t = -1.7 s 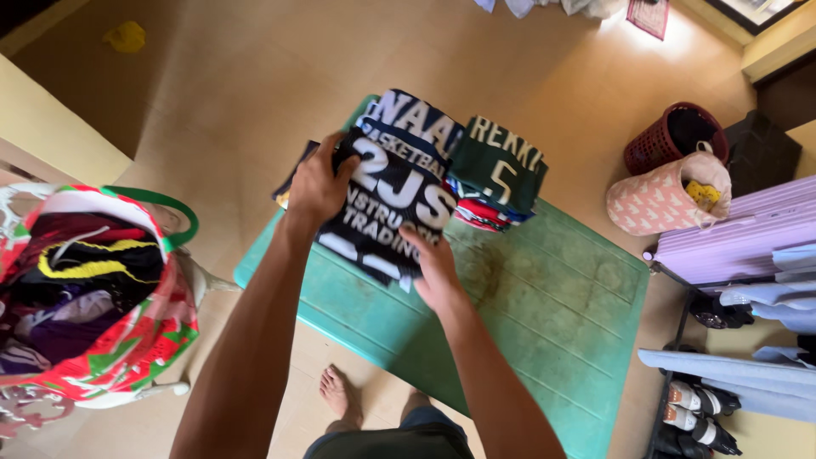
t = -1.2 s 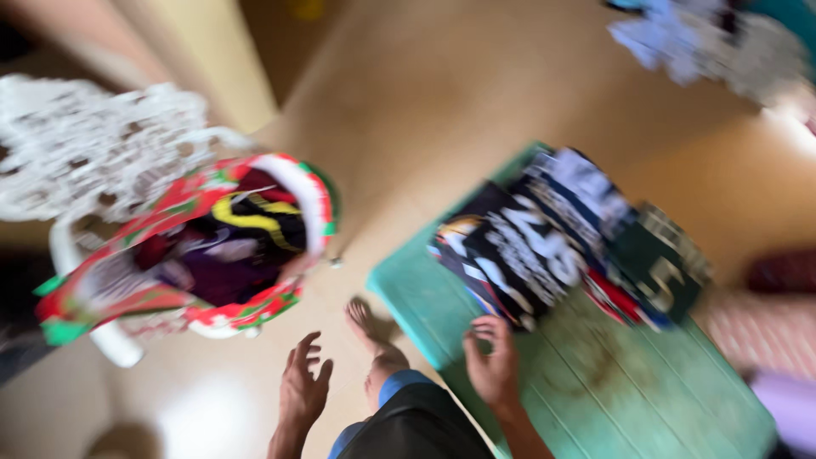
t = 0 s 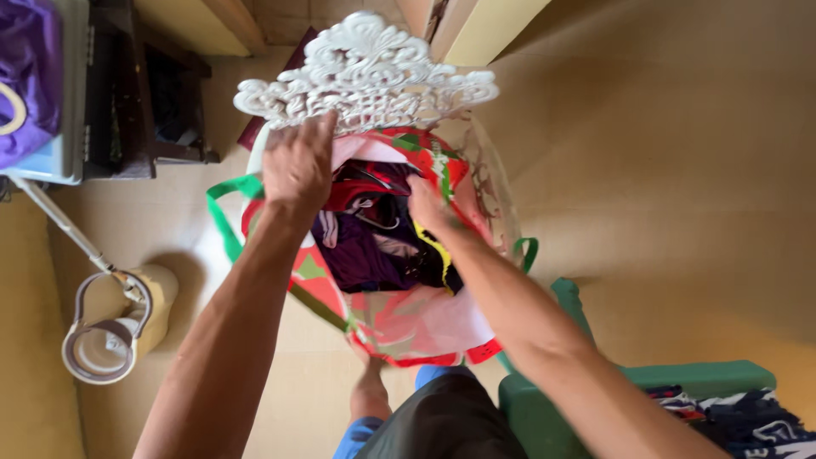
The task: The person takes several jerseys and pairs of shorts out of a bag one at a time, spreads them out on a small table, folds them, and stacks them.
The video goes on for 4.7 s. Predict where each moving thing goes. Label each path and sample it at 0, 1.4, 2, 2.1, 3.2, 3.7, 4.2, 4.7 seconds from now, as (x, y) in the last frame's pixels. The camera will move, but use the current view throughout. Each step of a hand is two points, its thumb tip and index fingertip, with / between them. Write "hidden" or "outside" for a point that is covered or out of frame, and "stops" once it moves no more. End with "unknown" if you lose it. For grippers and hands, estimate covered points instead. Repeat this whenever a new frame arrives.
red number 10 jersey: (367, 189) outside outside outside outside outside outside outside
red and green tote bag: (383, 249) (406, 161) stops
left hand: (318, 148)/(327, 123) outside outside outside outside outside outside outside
right hand: (395, 205)/(395, 195) outside outside outside outside outside outside outside

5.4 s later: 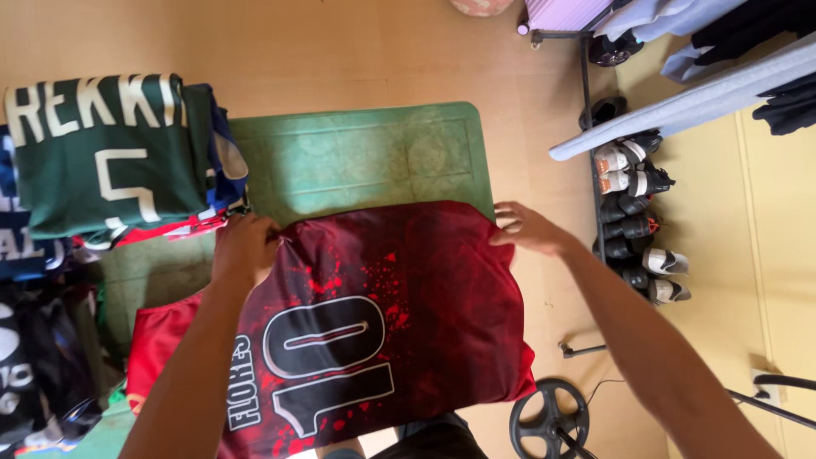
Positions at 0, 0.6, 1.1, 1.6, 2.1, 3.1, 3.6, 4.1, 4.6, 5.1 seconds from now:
red number 10 jersey: (363, 325) (356, 311) (334, 345) (332, 340) (305, 321) (317, 315) (318, 302) (390, 297) (389, 302) (387, 307)
left hand: (280, 240)/(274, 227) (269, 248)/(267, 238) (159, 319)/(174, 283) (145, 312)/(127, 313) (258, 421)/(265, 390) (229, 411)/(213, 369) (186, 372)/(158, 366) (231, 375)/(194, 376) (183, 318)/(139, 297) (178, 350)/(192, 313)
right hand: (499, 237)/(497, 213) (545, 195)/(555, 192) (520, 274)/(515, 243) (510, 253)/(508, 249) (505, 332)/(501, 325) (531, 277)/(525, 278) (512, 269)/(501, 263) (585, 279)/(580, 268) (579, 296)/(584, 277) (592, 304)/(606, 296)

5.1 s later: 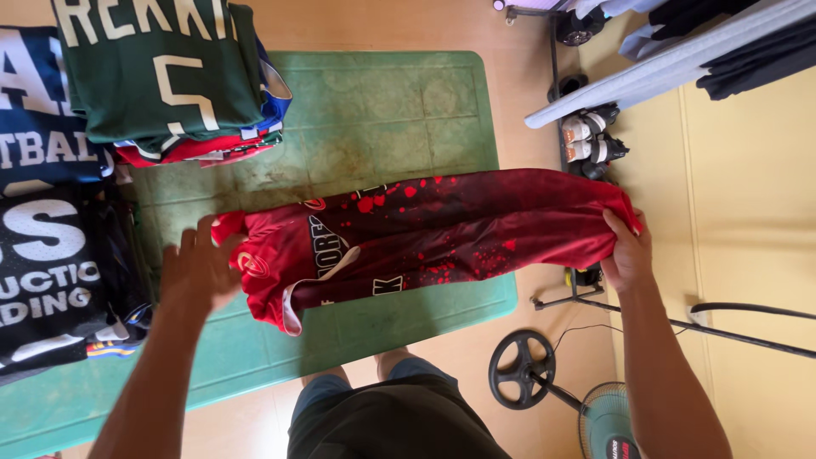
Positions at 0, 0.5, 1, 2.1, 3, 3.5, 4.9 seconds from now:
red number 10 jersey: (421, 236) (328, 255) (328, 256) (282, 273) outside (148, 102) (275, 65)
left hand: (232, 270)/(243, 236) (252, 343)/(223, 307) (224, 359)/(199, 332) (236, 277)/(213, 275) outside outside outside
right hand: (607, 213)/(618, 206) (333, 290)/(345, 260) (405, 244)/(432, 233) (288, 288)/(293, 264) outside (104, 53)/outside outside

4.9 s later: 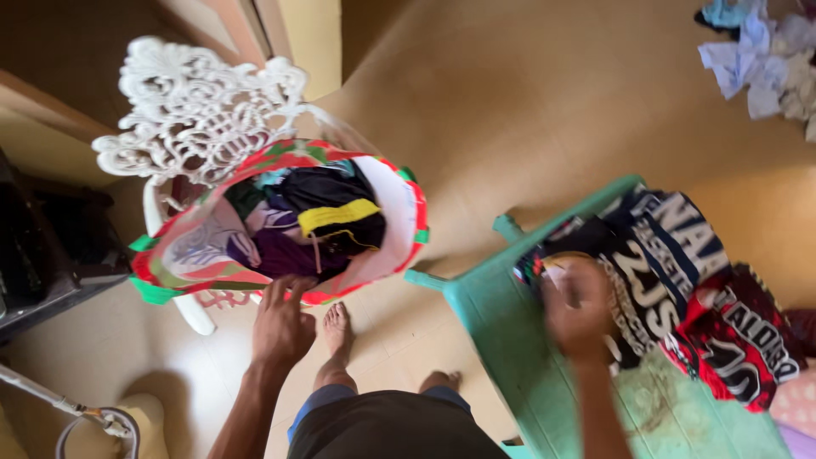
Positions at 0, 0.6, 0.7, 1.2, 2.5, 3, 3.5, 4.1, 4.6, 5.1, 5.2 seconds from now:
black shorts with yellow waistband: (334, 217) (306, 225) (306, 229) (272, 236) outside outside outside outside outside outside outside
red and green tote bag: (287, 227) (293, 252) (295, 249) (335, 216) stops
left hand: (300, 316)/(306, 285) (284, 361)/(295, 342) (276, 356)/(289, 329) (235, 256)/(230, 205) outside unknown
right hand: (552, 278)/(561, 269) (322, 244)/(317, 217) (325, 238)/(321, 219) (334, 211)/(311, 177) outside outside outside outside outside outside outside

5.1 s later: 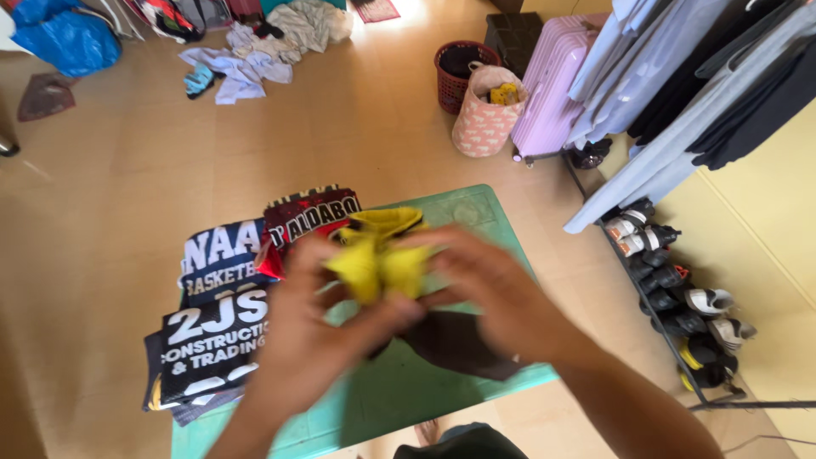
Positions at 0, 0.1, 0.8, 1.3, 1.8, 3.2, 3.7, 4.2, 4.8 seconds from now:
black shorts with yellow waistband: (408, 287) (398, 287) (395, 252) (436, 346) (434, 337) (347, 351) (335, 339) (324, 351) (324, 351)
left hand: (374, 286)/(340, 257) (402, 277)/(362, 237) (340, 305)/(330, 266) (413, 406)/(404, 379) (406, 336)/(369, 328) (293, 351)/(281, 342) outside outside outside
right hand: (452, 255)/(430, 241) (436, 269)/(401, 237) (467, 270)/(456, 231) (472, 386)/(465, 362) (470, 319)/(496, 301) (370, 307)/(375, 298) (358, 355)/(357, 338) (253, 448)/(250, 451) outside

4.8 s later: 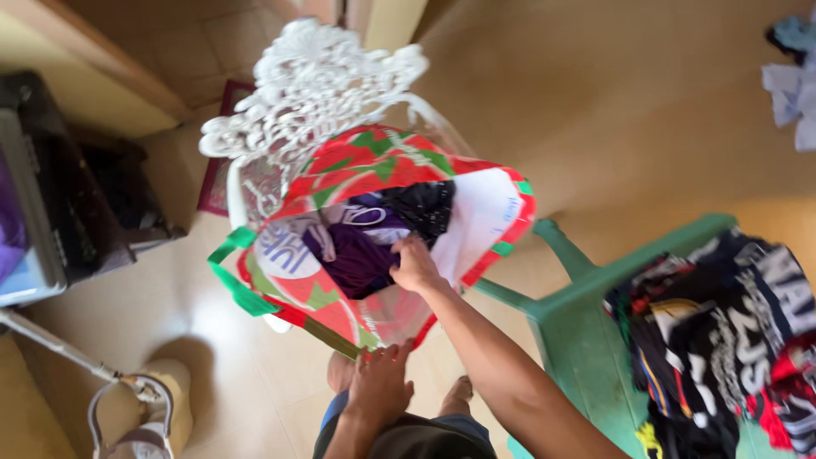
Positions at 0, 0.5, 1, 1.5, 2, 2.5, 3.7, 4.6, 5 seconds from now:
purple shorts: (363, 249) (366, 262) (551, 324) outside outside outside outside outside outside
red and green tote bag: (376, 242) (479, 280) (479, 280) (479, 280) (479, 280) (479, 280) (479, 280) hidden hidden
left hand: (410, 386)/(408, 340) (352, 338)/(357, 309) (519, 314)/(549, 275) outside outside outside outside outside outside
right hand: (398, 262)/(398, 243) (402, 261)/(401, 253) (716, 434)/(726, 398) outside outside outside outside outside outside

